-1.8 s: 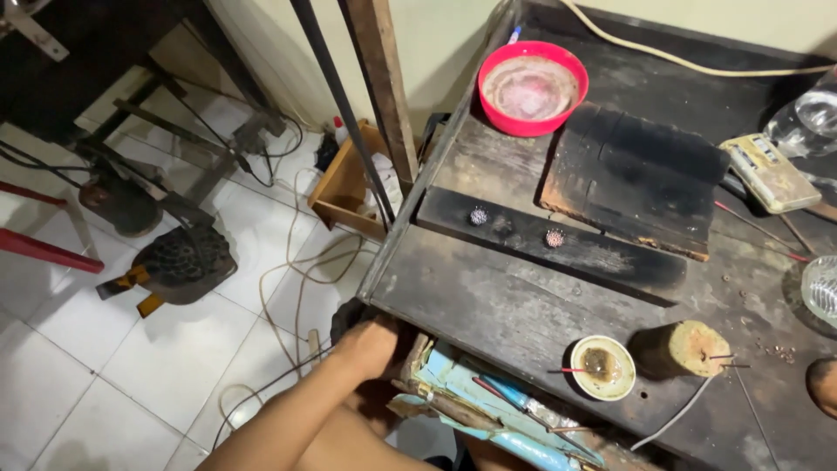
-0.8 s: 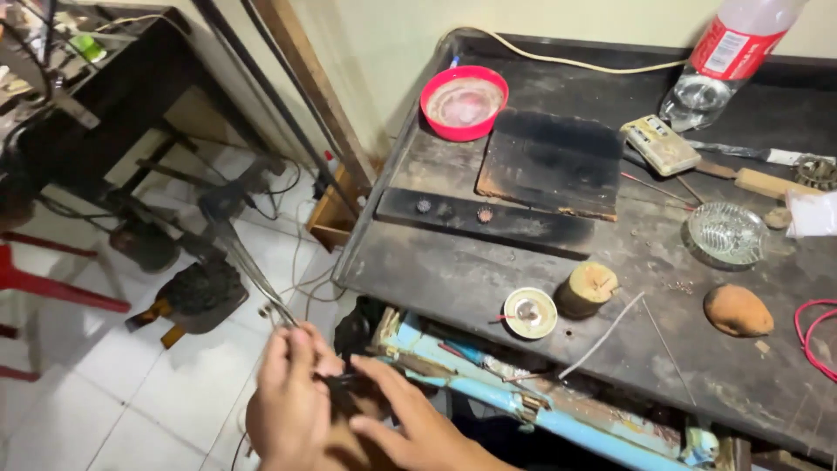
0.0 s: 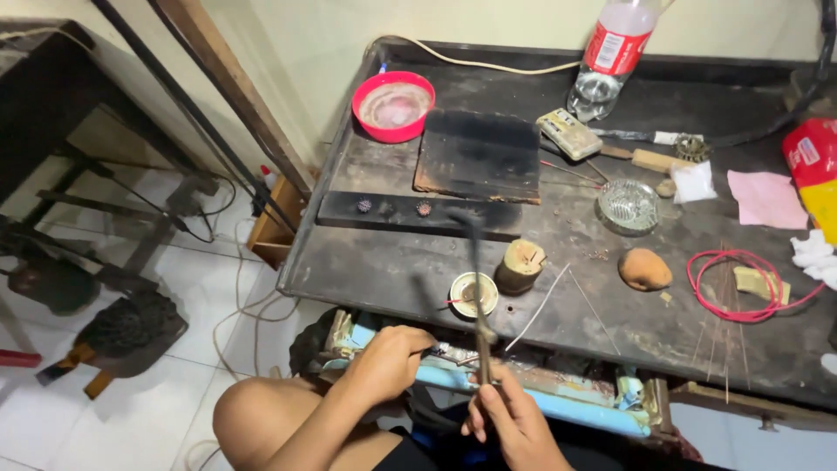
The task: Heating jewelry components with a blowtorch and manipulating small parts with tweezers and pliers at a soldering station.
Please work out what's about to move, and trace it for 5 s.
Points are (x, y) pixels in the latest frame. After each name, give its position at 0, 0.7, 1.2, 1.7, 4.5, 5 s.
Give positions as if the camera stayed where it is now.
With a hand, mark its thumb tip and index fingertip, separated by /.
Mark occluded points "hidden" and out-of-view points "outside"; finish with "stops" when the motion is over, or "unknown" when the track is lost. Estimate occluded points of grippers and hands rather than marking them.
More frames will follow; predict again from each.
metal blowtorch: (480, 321) (498, 317) (479, 323) (458, 323) (409, 281) (408, 278)
blue lighter: (416, 347) (415, 352) (437, 288) hidden hidden hidden
left hand: (414, 353)/(434, 344) (421, 352)/(433, 345) (432, 250)/(454, 278) (422, 311)/(445, 321) (403, 348)/(401, 308) (401, 347)/(397, 305)
right hand: (480, 386)/(464, 381) (478, 396)/(511, 340) (458, 408)/(490, 342) (441, 400)/(468, 331) unknown

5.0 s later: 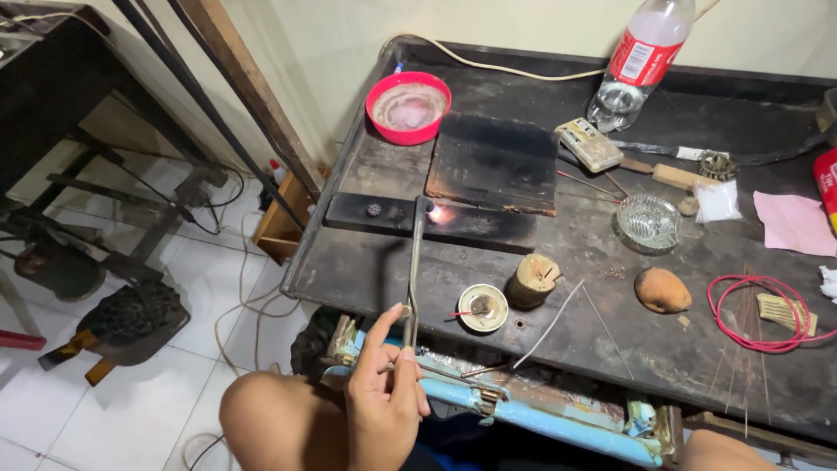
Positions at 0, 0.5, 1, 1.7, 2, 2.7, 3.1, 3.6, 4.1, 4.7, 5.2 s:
metal blowtorch: (413, 281) (399, 279) (398, 275) (408, 271) (399, 266) (389, 278) (400, 279) (409, 278) (394, 267) (374, 277) (397, 288)
left hand: (403, 352)/(401, 308) (388, 347)/(382, 303) (386, 345)/(383, 301) (394, 342)/(394, 296) (389, 337)/(384, 293) (381, 348)/(373, 305) (389, 352)/(384, 310) (396, 351)/(395, 308) (387, 334)/(381, 291) (369, 345)/(358, 302) (391, 359)/(382, 317)

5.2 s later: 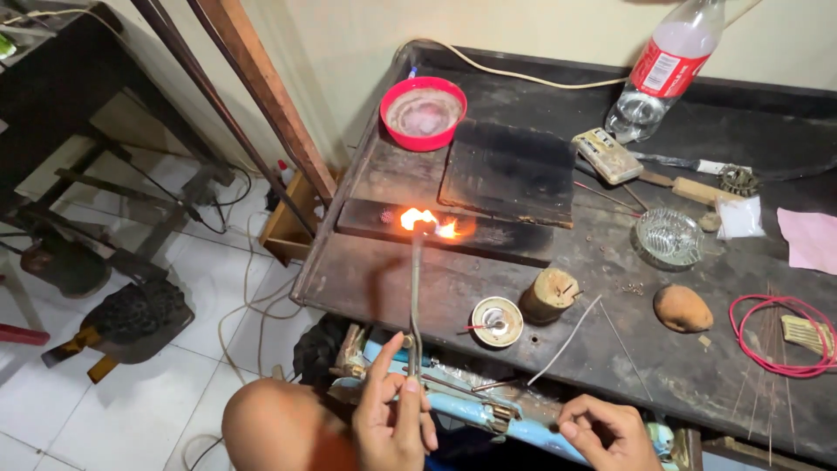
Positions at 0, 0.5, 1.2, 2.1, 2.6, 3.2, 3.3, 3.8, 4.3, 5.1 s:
metal blowtorch: (415, 304) (434, 299) (407, 308) (389, 297) (426, 289) (438, 311) (400, 307) (364, 294) (491, 309) (367, 284)
left hand: (408, 377)/(398, 333) (421, 373)/(420, 331) (407, 380)/(396, 337) (392, 370)/(380, 329) (412, 359)/(410, 316) (420, 384)/(430, 344) (394, 370)/(389, 329) (360, 358)/(349, 316) (454, 394)/(479, 348) (358, 346)/(350, 304)

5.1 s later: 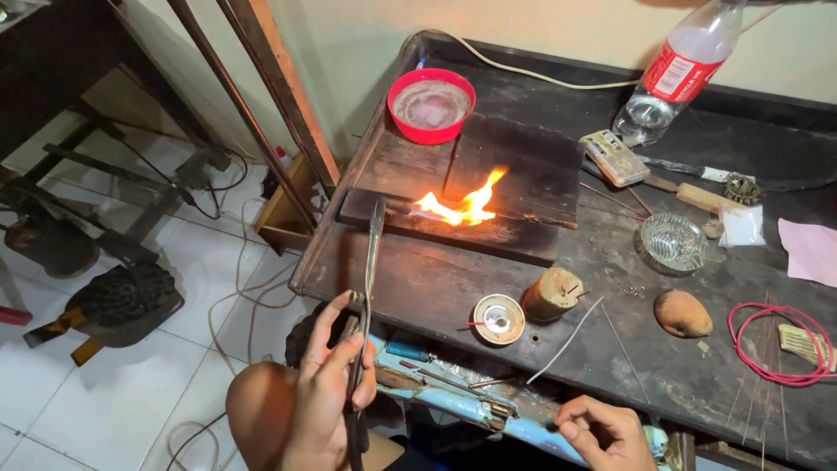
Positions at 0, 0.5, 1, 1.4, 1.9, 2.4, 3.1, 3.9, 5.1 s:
metal blowtorch: (370, 275) (455, 289) (475, 293) (368, 284) (374, 274) (177, 260) (303, 187) hidden hidden
light blue tool drawer: (498, 400) (498, 400) (498, 400) (498, 400) (498, 400) (498, 400) (498, 400) (522, 395) (533, 467)
left hand: (359, 337)/(352, 294) (413, 368)/(428, 328) (434, 372)/(465, 323) (358, 348)/(352, 302) (362, 333)/(357, 290) (240, 309)/(202, 261) (295, 188)/(308, 183) (307, 235)/(311, 236) (476, 372)/(487, 361)
right hand: (562, 416)/(561, 429) (561, 418)/(560, 429) (562, 419)/(561, 430) (563, 421)/(562, 429) (562, 418)/(561, 427) (557, 427)/(561, 437) (540, 425)/(554, 453) (540, 428)/(559, 444) outside

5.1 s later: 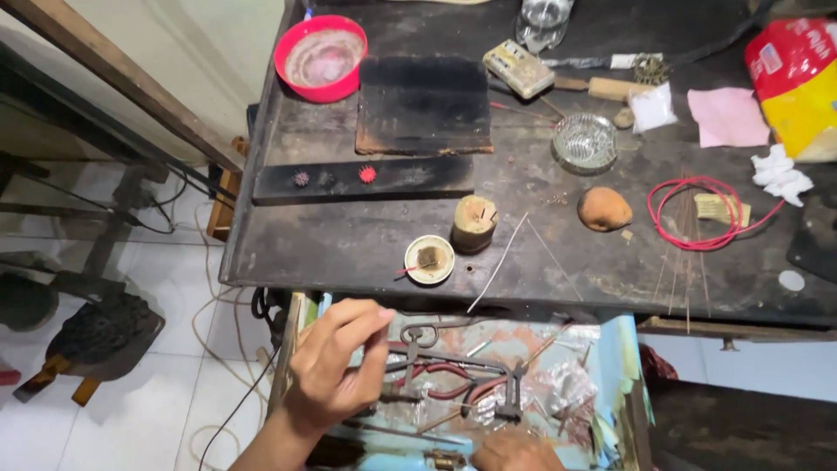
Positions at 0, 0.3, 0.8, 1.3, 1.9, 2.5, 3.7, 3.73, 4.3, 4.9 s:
light blue tool drawer: (458, 390) (452, 352) stops
round beaded jewelry piece: (368, 174) (368, 174) (368, 174) (368, 174) (368, 174) (363, 171) (390, 206) (399, 218) (401, 218) (363, 167)
steel tweezers: hidden hidden hidden (408, 372) (342, 198) (345, 205) (360, 241) (369, 247) (377, 245) (343, 196)
left hand: (380, 321)/(384, 309) (401, 301)/(401, 293) (397, 348)/(388, 353) (384, 375)/(377, 367) (341, 208)/(335, 199) (341, 215)/(340, 217) (356, 239)/(360, 243) (363, 245)/(366, 250) (375, 250)/(379, 256) (337, 202)/(342, 201)
right hand: outside/(476, 459) outside/(464, 450) (487, 371)/(489, 364) (496, 362)/(499, 367) (535, 337)/(539, 342) (535, 335)/(540, 338) (534, 333)/(535, 339) (534, 334)/(535, 338) (547, 328)/(548, 337) (540, 329)/(544, 342)

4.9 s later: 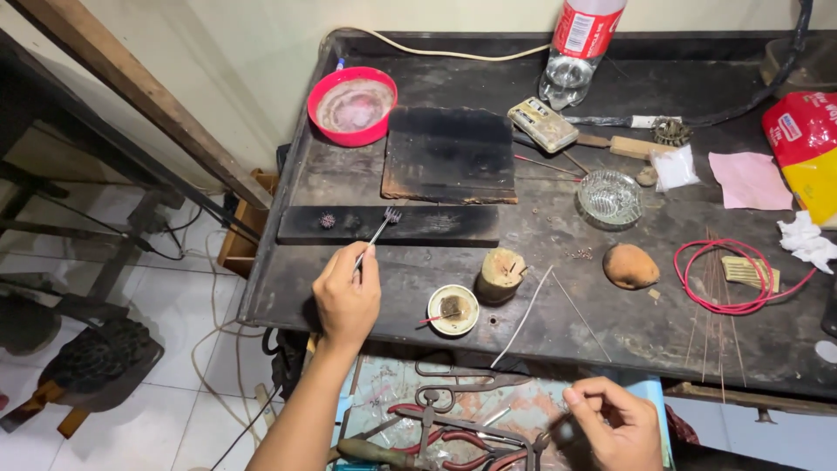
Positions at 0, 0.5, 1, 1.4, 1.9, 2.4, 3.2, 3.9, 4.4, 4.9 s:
steel tweezers: (371, 243) (369, 252) (363, 261) (389, 283) stops
thin metal wire: (581, 315) (581, 315) (581, 315) (577, 316) (625, 353) (654, 423) (593, 379) (532, 362) (568, 387) (538, 355)
iron loop-handled shears: (464, 381) (464, 381) (464, 381) (464, 381) (464, 381) (464, 381) (464, 381) (442, 411) (498, 397) (483, 389)
jeweler's saw with wooden handle: (460, 424) (460, 424) (460, 424) (460, 424) (460, 424) (462, 430) (501, 458) stops
left hand: (367, 250)/(371, 249) (364, 263)/(367, 263) (359, 264)/(362, 265) (389, 289)/(388, 285) (454, 348)/(456, 343) outside/(394, 456) (444, 436)/(436, 423) (425, 428)/(419, 418) (510, 442)/(506, 421) (498, 427)/(494, 417)
right hand: (569, 392)/(574, 407) (568, 392)/(572, 405) (606, 370)/(611, 361) (604, 369)/(613, 357) (676, 375)/(676, 376) (708, 419)/(725, 406) (619, 405)/(614, 388) (565, 338)/(556, 334) (552, 357)/(535, 336) (572, 330)/(566, 324)

